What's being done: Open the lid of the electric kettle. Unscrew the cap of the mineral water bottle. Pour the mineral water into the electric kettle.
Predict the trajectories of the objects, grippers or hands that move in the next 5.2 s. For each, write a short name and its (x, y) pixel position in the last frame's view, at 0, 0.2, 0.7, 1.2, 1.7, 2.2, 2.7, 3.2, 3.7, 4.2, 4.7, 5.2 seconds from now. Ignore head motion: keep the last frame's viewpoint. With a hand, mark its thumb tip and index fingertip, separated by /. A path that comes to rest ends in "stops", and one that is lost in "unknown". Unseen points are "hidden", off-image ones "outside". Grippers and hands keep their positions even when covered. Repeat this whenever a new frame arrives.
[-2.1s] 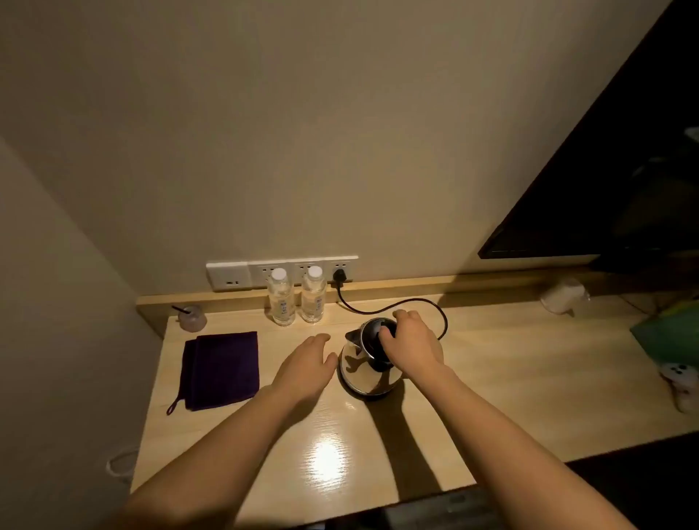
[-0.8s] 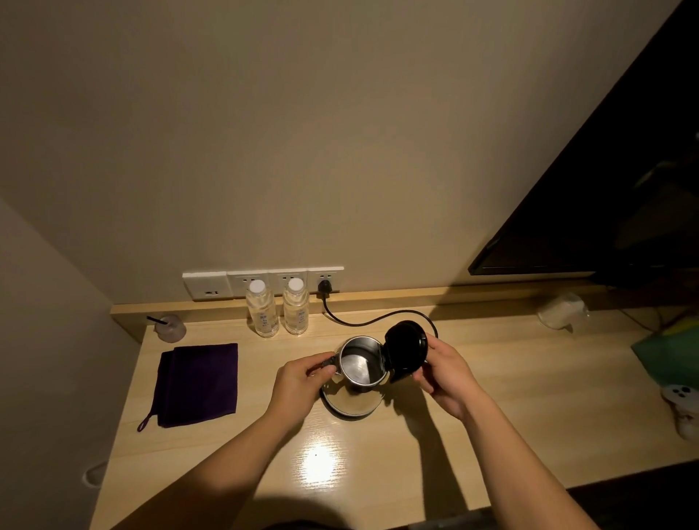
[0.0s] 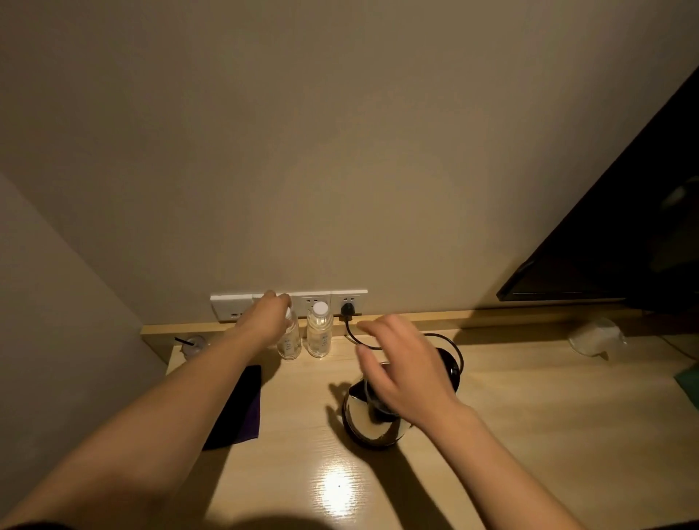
clear plastic water bottle: (287, 333) (286, 335) (291, 370) (288, 385) (289, 389) (285, 386) (284, 377) (278, 380) (276, 383) (290, 379) (323, 411) (327, 425)
white bottle cap: (284, 321) (285, 324) (287, 335) (279, 347) (279, 352) (276, 351) (237, 359) (231, 396) stops
left hand: (289, 318)/(286, 305) (287, 323)/(284, 316) (295, 348)/(281, 334) (301, 355)/(275, 343) (293, 365)/(276, 342) (287, 360)/(294, 339) (243, 372)/(231, 353) (233, 406)/(228, 385) (271, 428)/(277, 360) (306, 397)/(307, 365) (341, 437)/(348, 403) (344, 450)/(355, 418)
right hand: (361, 343)/(360, 325) (321, 355)/(323, 331) (277, 381)/(282, 339) (265, 394)/(280, 357) (263, 399)/(281, 362) (259, 396)/(276, 353) (257, 391)/(277, 355) (252, 395)/(271, 360) (248, 393)/(267, 354) (262, 395)/(297, 333) (394, 469)/(427, 438) (384, 471)/(415, 441)

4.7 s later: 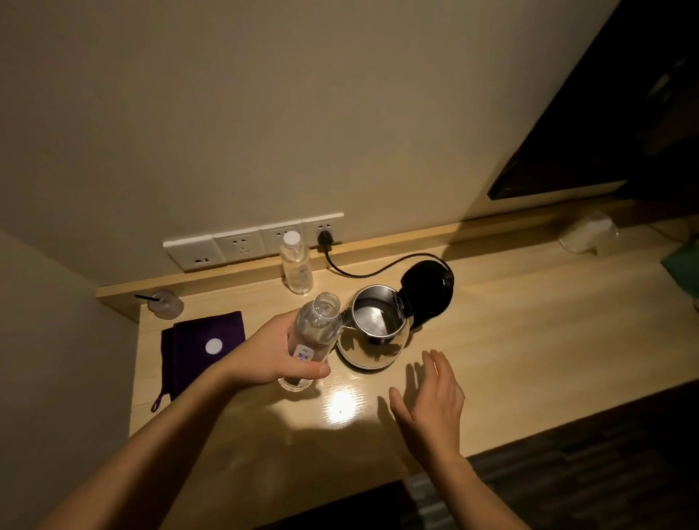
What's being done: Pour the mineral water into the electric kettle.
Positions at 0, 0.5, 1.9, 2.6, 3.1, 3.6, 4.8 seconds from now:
clear plastic water bottle: (309, 343) (319, 355) (308, 355) (307, 351) (305, 351) (300, 351) (296, 349)
left hand: (331, 366)/(333, 330) (337, 378)/(345, 346) (324, 372)/(317, 358) (328, 363)/(321, 356) (327, 363)/(323, 358) (319, 362)/(315, 357) (323, 357)/(310, 352)

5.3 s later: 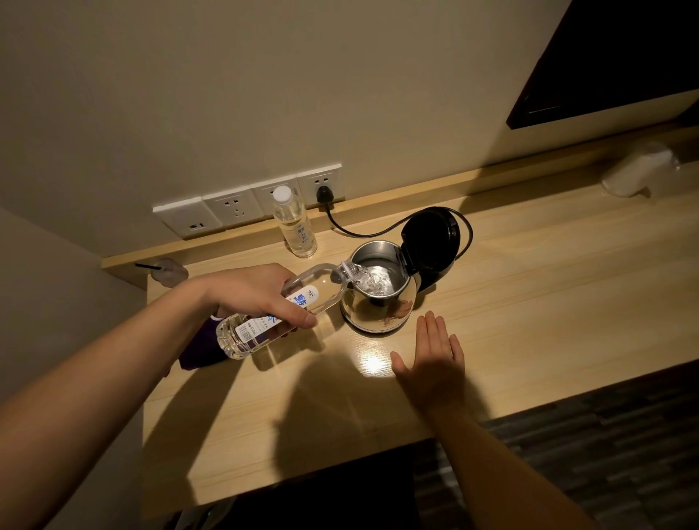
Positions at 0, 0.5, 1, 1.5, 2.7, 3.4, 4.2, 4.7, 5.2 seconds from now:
clear plastic water bottle: (286, 311) (286, 310) (284, 309) (283, 309) (282, 306) (282, 304) (281, 301) stops

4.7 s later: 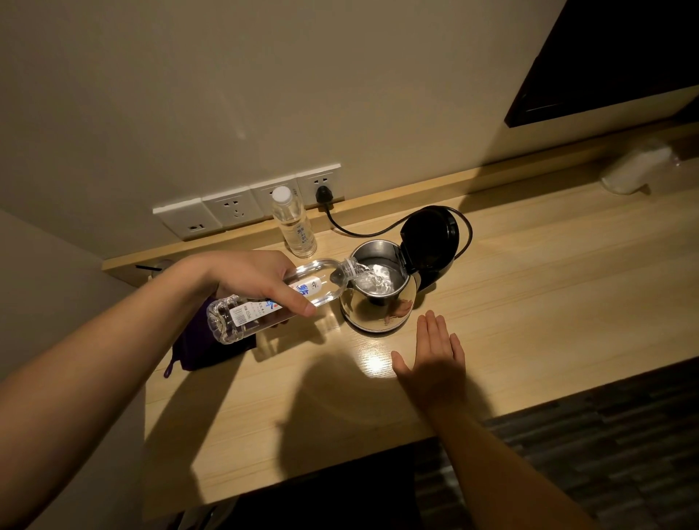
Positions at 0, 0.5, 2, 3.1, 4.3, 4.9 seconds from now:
clear plastic water bottle: (280, 301) (279, 298) (282, 294) (283, 286) (295, 264) (313, 252)
left hand: (318, 313)/(294, 309) (320, 310)/(298, 306) (319, 300)/(303, 302) (325, 297)/(285, 293) (334, 285)/(294, 262) (342, 288)/(305, 254)

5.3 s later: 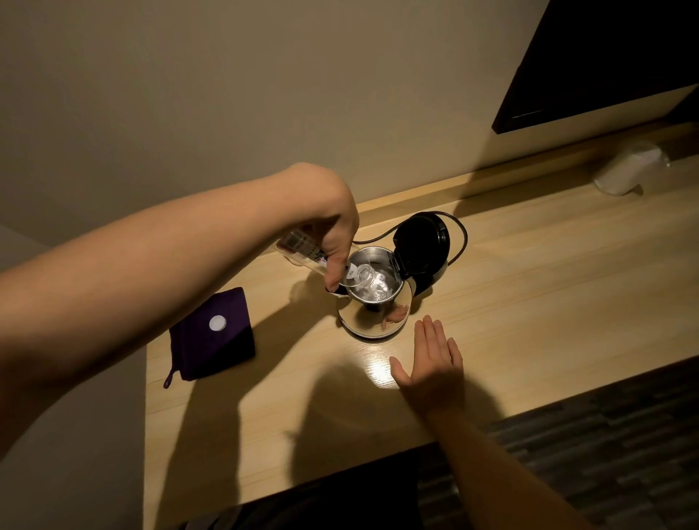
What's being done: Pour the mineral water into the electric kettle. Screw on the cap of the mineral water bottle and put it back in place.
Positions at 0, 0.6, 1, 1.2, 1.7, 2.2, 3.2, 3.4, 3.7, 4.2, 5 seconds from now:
clear plastic water bottle: (317, 254) (319, 260) (296, 304) (294, 323) (239, 334) (237, 316) (212, 310) (207, 310) (207, 325) (215, 305) (219, 327)
white bottle cap: (217, 323) (217, 323) (217, 323) (217, 323) (217, 323) (214, 319) (142, 246) (139, 244) (152, 248) (156, 227) (168, 227)
left hand: (332, 292)/(308, 257) (338, 296)/(305, 264) (326, 309)/(314, 294) (317, 337)/(302, 316) (268, 345)/(254, 312) (227, 320)/(212, 306) (157, 254)/(152, 229) (152, 252)/(149, 227) (157, 254)/(168, 222) (182, 226)/(174, 228) (178, 202)/(178, 245)
right hand: (397, 360)/(423, 328) (397, 361)/(423, 326) (399, 349)/(410, 350) (343, 346)/(348, 341) (215, 312)/(234, 283) (209, 298)/(235, 277) (173, 291)/(192, 265) (165, 286)/(189, 261) (172, 292)/(177, 269) (179, 276)/(182, 256) (155, 295)/(167, 273)

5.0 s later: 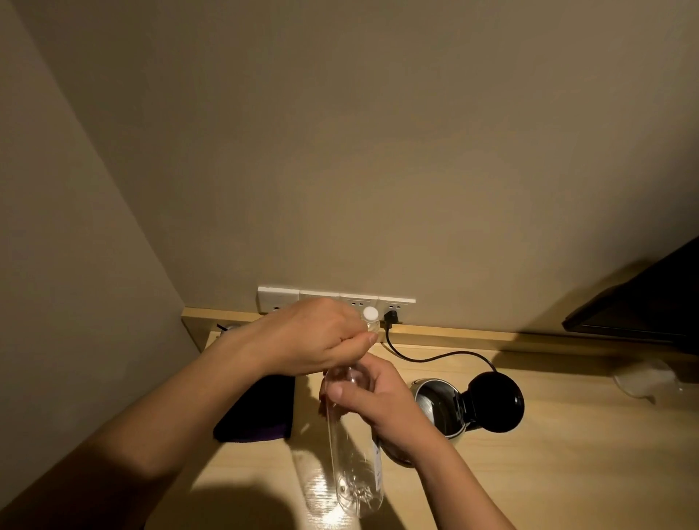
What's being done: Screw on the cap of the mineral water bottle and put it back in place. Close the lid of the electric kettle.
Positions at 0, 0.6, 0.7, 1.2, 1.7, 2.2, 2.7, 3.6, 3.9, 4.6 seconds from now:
black kettle lid: (496, 402) (496, 402) (496, 402) (496, 402) (496, 402) (496, 402) (496, 402) (494, 401) (488, 396) (440, 404)
clear plastic water bottle: (354, 431) (346, 421) (344, 408) (334, 346) (330, 332) stops
white bottle cap: (347, 337) (346, 336) (346, 336) (340, 304) (335, 312) stops
left hand: (378, 332)/(342, 350) (377, 333)/(327, 349) (347, 297)/(329, 341) (340, 366)/(335, 329) (340, 350)/(335, 318) (335, 352)/(328, 321) (331, 354)/(324, 319) (418, 450)/(414, 378) (421, 450)/(415, 382) (433, 403)/(419, 384)
right hand: (322, 388)/(321, 366) (317, 379)/(321, 368) (319, 367)/(323, 346) (321, 324)/(335, 303) (325, 316)/(330, 302) (329, 314)/(333, 302) (330, 318)/(337, 294) (498, 431)/(501, 367) (492, 432)/(490, 365) (426, 439)/(430, 369)

